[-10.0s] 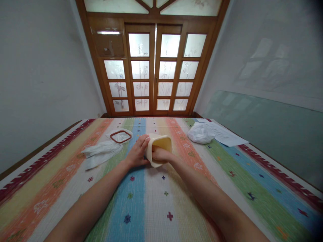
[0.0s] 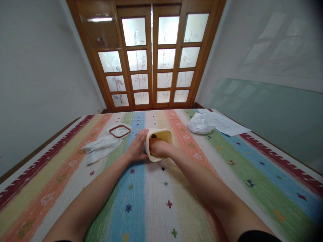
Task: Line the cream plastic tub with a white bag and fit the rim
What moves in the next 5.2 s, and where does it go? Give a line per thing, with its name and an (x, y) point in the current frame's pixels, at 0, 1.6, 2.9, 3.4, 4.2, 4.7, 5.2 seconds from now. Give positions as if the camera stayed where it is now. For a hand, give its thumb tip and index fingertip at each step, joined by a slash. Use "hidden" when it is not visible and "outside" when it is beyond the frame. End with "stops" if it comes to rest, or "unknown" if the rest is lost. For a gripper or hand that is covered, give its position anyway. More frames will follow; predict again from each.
cream plastic tub: (159, 145) (159, 145) (159, 143) (161, 145) (158, 143) (156, 141) (142, 131)
gray cleaning cloth: (154, 136) hidden hidden hidden (151, 150) (149, 149) (155, 139)
left hand: (150, 154)/(149, 132) (151, 155)/(150, 134) (151, 155)/(149, 131) (152, 156)/(152, 134) (151, 155)/(149, 132) (150, 154)/(146, 131) (145, 142)/(141, 129)

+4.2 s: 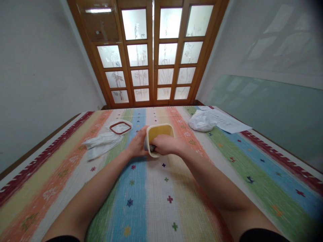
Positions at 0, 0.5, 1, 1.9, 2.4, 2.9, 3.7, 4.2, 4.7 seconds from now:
cream plastic tub: (159, 140) (157, 138) (143, 128) (143, 128) (143, 128) (143, 128) (147, 131) (150, 129) hidden
gray cleaning cloth: (152, 147) (151, 145) (156, 136) (154, 134) (154, 131) (148, 136) (168, 116) (161, 115) (156, 125)
left hand: (152, 152)/(150, 129) (151, 151)/(148, 128) (146, 139)/(141, 126) (154, 135)/(150, 119) (144, 125)/(147, 117) unknown
right hand: (155, 149)/(152, 149) (154, 148)/(150, 149) (154, 128)/(153, 129) (151, 121)/(151, 123) (157, 114)/(158, 120) (149, 128)/(148, 121) (168, 107)/(166, 106) (164, 118)/(163, 117) (157, 128)/(159, 125)

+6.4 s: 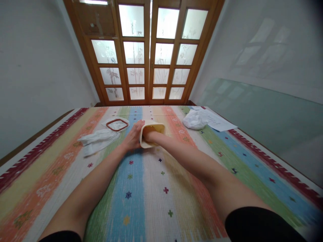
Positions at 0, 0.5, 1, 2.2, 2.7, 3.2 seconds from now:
cream plastic tub: (152, 135) (149, 134) (148, 132) (147, 130) (144, 123) hidden
gray cleaning cloth: hidden (145, 142) (139, 134) (139, 136) (139, 130) (139, 123)
left hand: (147, 145)/(146, 125) (145, 141)/(141, 123) (146, 142)/(141, 122) (145, 141)/(140, 120) (139, 134)/(136, 116) unknown

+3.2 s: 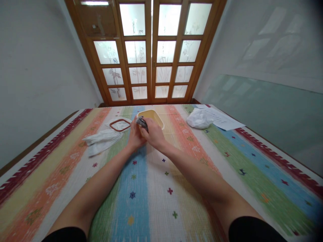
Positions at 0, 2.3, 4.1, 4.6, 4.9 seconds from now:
cream plastic tub: hidden (154, 130) (148, 128) (146, 125) (147, 125)
gray cleaning cloth: (142, 123) (148, 137) (143, 136) (166, 136) (167, 123)
right hand: (143, 126)/(142, 120) (151, 139)/(145, 138) (147, 136)/(142, 138) (166, 133)/(159, 132) (168, 119)/(165, 115)

